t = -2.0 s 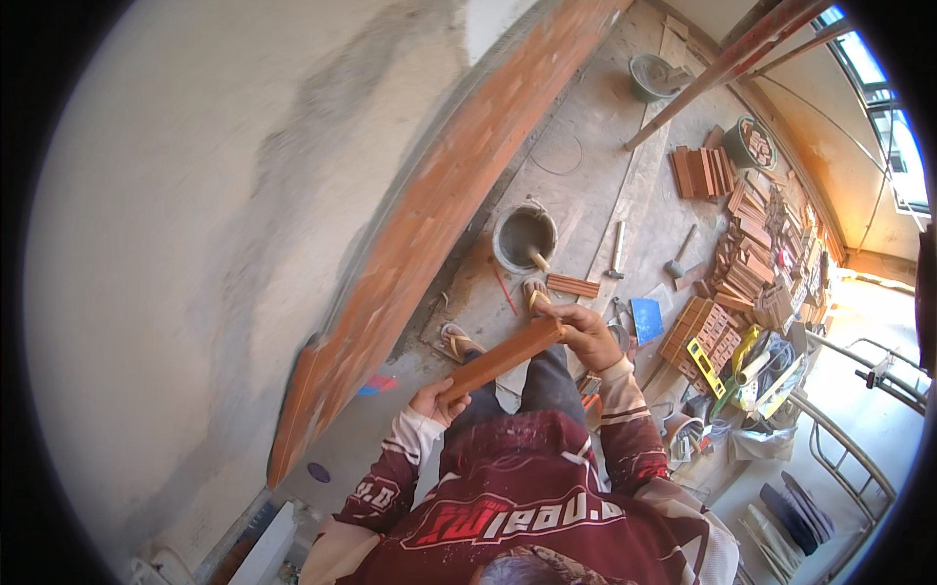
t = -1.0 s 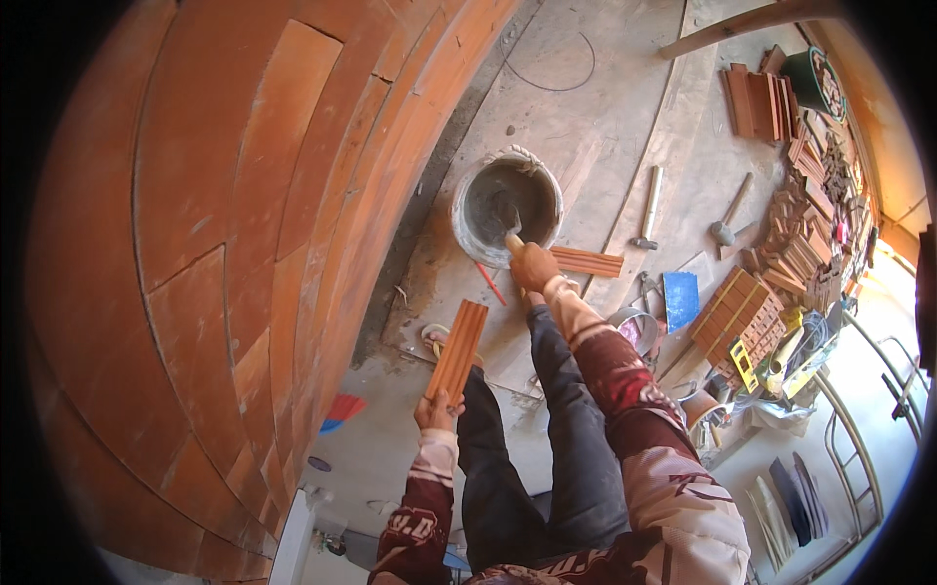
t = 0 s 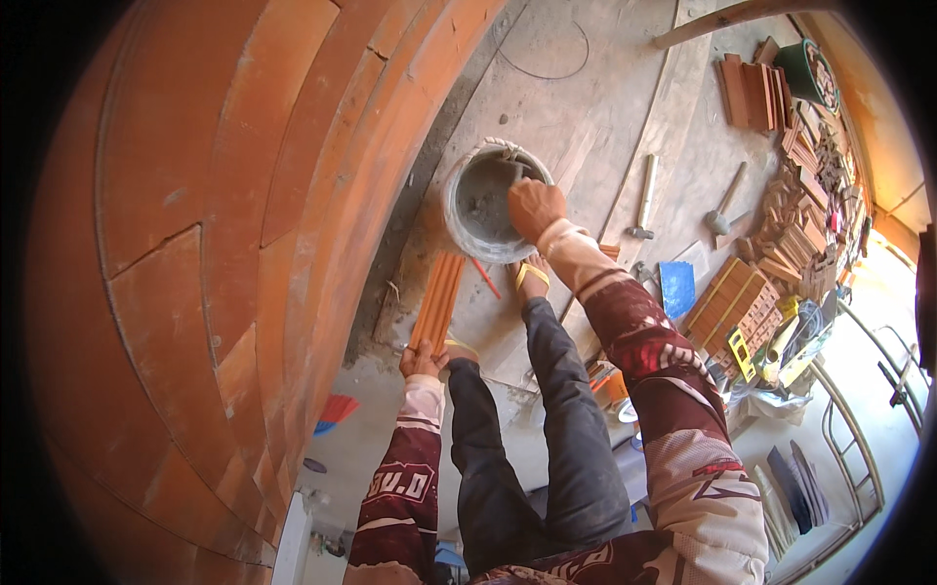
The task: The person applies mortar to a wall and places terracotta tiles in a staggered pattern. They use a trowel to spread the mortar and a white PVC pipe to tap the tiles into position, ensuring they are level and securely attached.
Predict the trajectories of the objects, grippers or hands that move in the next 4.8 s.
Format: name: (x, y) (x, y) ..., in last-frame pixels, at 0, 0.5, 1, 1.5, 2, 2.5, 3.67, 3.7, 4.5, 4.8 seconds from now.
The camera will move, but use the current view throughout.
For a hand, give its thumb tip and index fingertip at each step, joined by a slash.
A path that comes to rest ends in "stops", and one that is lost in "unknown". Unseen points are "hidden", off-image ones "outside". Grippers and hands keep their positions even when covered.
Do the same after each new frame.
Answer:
ribbed terracotta tile: (436, 306) (458, 313) (421, 296) (421, 298) (419, 287) (420, 309) (418, 308) (417, 308) (415, 305) (418, 315)
wooden-handled trowel: (518, 178) (490, 222) (510, 213) (509, 222) (517, 234) (509, 241) (502, 271) (503, 271) (519, 281) (522, 242)
mortar bucket with rope handle: (498, 202) (491, 205) (489, 207) (492, 215) (495, 242) stops
left hand: (424, 336)/(424, 334) (434, 342)/(433, 340) (412, 335)/(413, 333) (414, 332)/(413, 333) (412, 326)/(414, 326) (413, 344)/(414, 344) (411, 344)/(413, 344) (410, 344)/(412, 345) (406, 342)/(408, 343) (410, 352)/(411, 353)
right hand: (517, 200)/(519, 204) (499, 242)/(503, 238) (515, 228)/(519, 227) (516, 244)/(518, 241) (524, 260)/(527, 257) (517, 260)/(521, 259) (507, 294)/(509, 296) (507, 293)/(508, 295) (540, 290)/(533, 288) (525, 276)/(526, 279)

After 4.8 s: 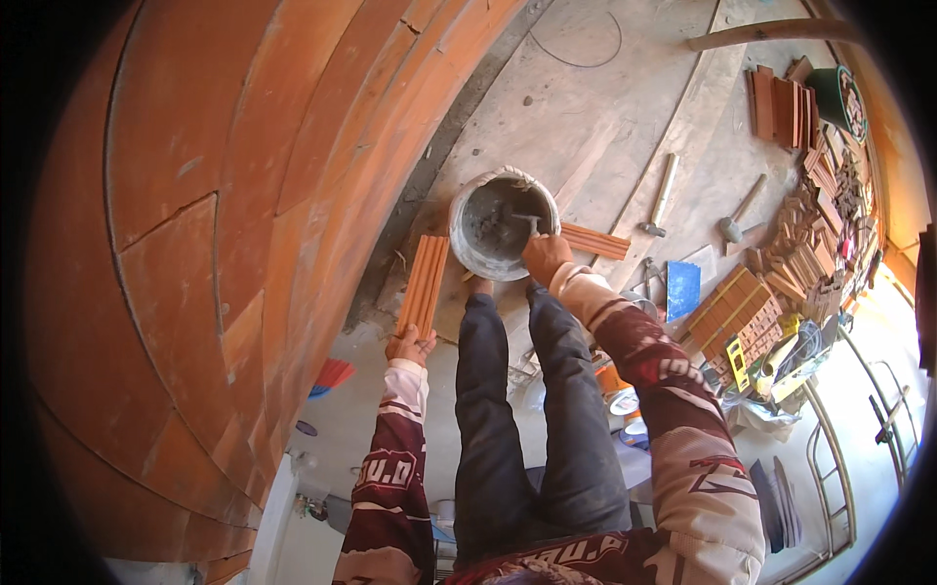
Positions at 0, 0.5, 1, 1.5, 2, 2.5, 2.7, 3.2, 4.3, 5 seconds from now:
ribbed terracotta tile: (423, 288) (432, 314) (437, 317) (453, 313) (487, 268) (449, 268) (446, 276) (461, 308) (434, 192) (440, 172)
wooden-handled trowel: (533, 225) (517, 245) (524, 263) (541, 294) (518, 306) (522, 355) (529, 313) (543, 284) (516, 134) (520, 146)
left hand: (413, 324)/(414, 325) (419, 345)/(420, 347) (425, 349)/(427, 350) (442, 343)/(443, 344) (480, 303)/(475, 308) (446, 307)/(441, 310) (437, 320)/(434, 316) (447, 337)/(447, 337) (422, 212)/(419, 223) (426, 195)/(425, 203)
right hand: (533, 259)/(534, 262) (532, 271)/(531, 266) (539, 276)/(530, 270) (561, 326)/(564, 298) (523, 368)/(531, 337) (543, 413)/(543, 381) (544, 386)/(553, 353) (556, 313)/(566, 300) (531, 150)/(533, 144) (541, 168)/(543, 158)

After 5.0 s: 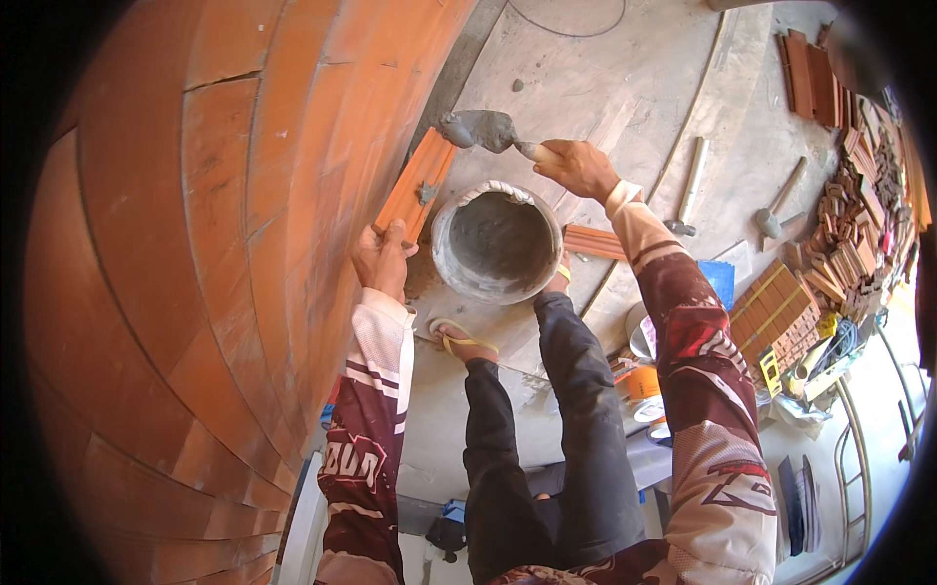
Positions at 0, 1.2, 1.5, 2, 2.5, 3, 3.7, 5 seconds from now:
ribbed terracotta tile: (414, 187) (444, 299) (438, 313) (433, 331) (428, 328) (423, 330) (436, 299) (427, 320)
wooden-handled trowel: (515, 142) (539, 322) (532, 231) (522, 237) (505, 246) (505, 251) (497, 328) (509, 237)
left hand: (399, 219)/(400, 226) (434, 330)/(432, 332) (428, 345)/(426, 344) (422, 368)/(424, 368) (414, 364)/(415, 363) (408, 363)/(410, 361) (418, 353)/(424, 345) (412, 360)/(414, 356)
right hand: (543, 168)/(546, 153) (541, 352)/(542, 327) (532, 258)/(540, 247) (522, 259)/(522, 256) (506, 266)/(513, 266) (515, 279)/(517, 275) (510, 369)/(512, 348) (508, 261)/(511, 260)

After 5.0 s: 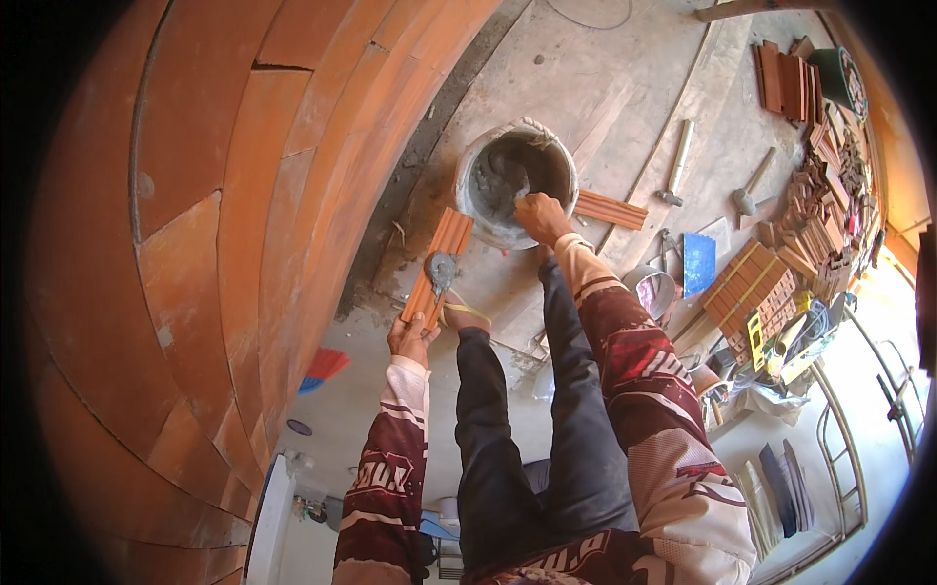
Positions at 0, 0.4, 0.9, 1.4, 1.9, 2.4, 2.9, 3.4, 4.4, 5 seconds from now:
ribbed terracotta tile: (436, 269) (435, 267) (429, 258) (435, 243) (447, 205) (451, 219) (467, 229) (455, 230) (460, 256) (472, 248)
wooden-handled trowel: (521, 190) (513, 201) (503, 200) (524, 228) (486, 275) (536, 304) (526, 303) (533, 273) (548, 289) (533, 255)
left hand: (419, 311)/(419, 310) (415, 309)/(416, 308) (413, 303)/(415, 302) (420, 294)/(423, 291) (434, 260)/(434, 256) (431, 265)/(430, 266) (441, 280)/(446, 268) (433, 285)/(437, 281) (429, 301)/(433, 294) (447, 300)/(452, 292)
right hand: (520, 212)/(521, 213) (514, 212)/(515, 224) (512, 216)/(511, 229) (533, 273)/(535, 249) (503, 314)/(508, 289) (554, 340)/(551, 316) (541, 331)/(539, 310) (542, 326)/(546, 295) (588, 309)/(575, 316) (525, 315)/(538, 285)

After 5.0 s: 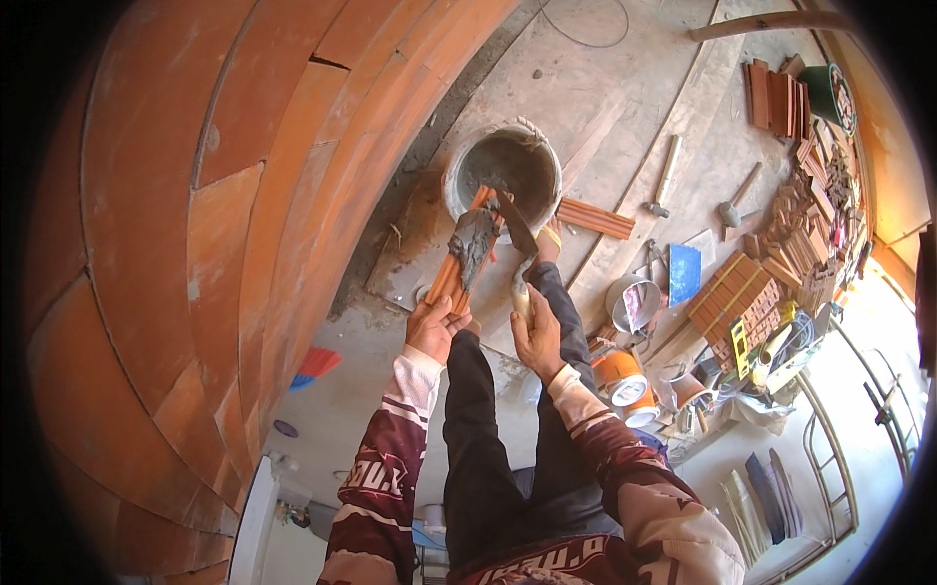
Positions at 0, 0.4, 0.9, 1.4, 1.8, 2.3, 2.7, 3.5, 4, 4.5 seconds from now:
ribbed terracotta tile: (468, 249) (455, 257) (437, 273) (429, 273) (420, 269) (421, 259) (438, 234) (459, 227) (450, 303) (440, 284)
wooden-handled trowel: (526, 257) (524, 227) (516, 182) (498, 187) (490, 198) (503, 210) (529, 246) (574, 347) (635, 254) (545, 351)
left hand: (443, 298)/(448, 290) (433, 305)/(437, 298) (418, 321)/(419, 315) (407, 322)/(409, 314) (401, 319)/(403, 314) (401, 313)/(404, 306) (415, 290)/(418, 287) (414, 322)/(410, 296) (407, 389)/(387, 355) (394, 373)/(382, 350)
right hand: (517, 314)/(529, 285) (522, 259)/(530, 244) (516, 197)/(518, 198) (489, 205)/(497, 212) (491, 206)/(489, 216) (519, 229)/(512, 239) (536, 302)/(544, 269) (568, 396)/(590, 376) (671, 312)/(678, 274) (602, 385)/(597, 357)

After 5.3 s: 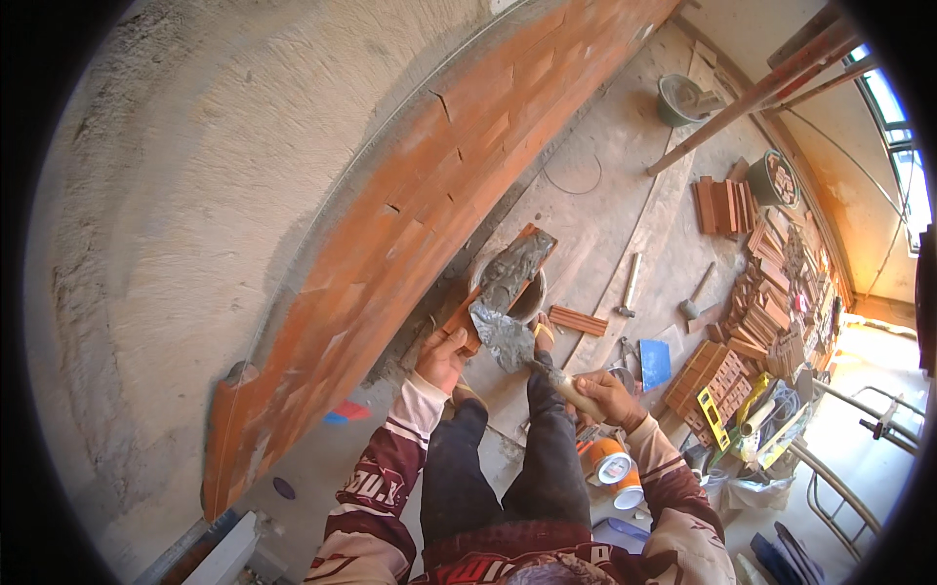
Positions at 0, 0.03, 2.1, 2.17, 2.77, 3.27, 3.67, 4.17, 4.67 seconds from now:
ribbed terracotta tile: (498, 290) (499, 292) (443, 369) (443, 368) (449, 321) (480, 287) (470, 300) (467, 307) (462, 313)
wooden-handled trowel: (536, 364) (537, 367) (508, 294) (508, 294) (532, 314) (520, 363) (520, 386) (520, 366) (537, 322)
left hand: (460, 333)/(465, 319) (461, 334)/(465, 320) (430, 409)/(425, 392) (429, 406)/(424, 390) (432, 364)/(430, 352) (457, 324)/(456, 313) (444, 335)/(446, 325) (442, 355)/(444, 340) (438, 358)/(439, 348)
right hand: (579, 380)/(567, 401) (581, 382)/(570, 403) (508, 296)/(514, 305) (509, 296)/(515, 308) (549, 349)/(548, 342) (535, 390)/(534, 372) (535, 418)/(539, 395) (527, 394)/(533, 370) (539, 377)/(547, 350)

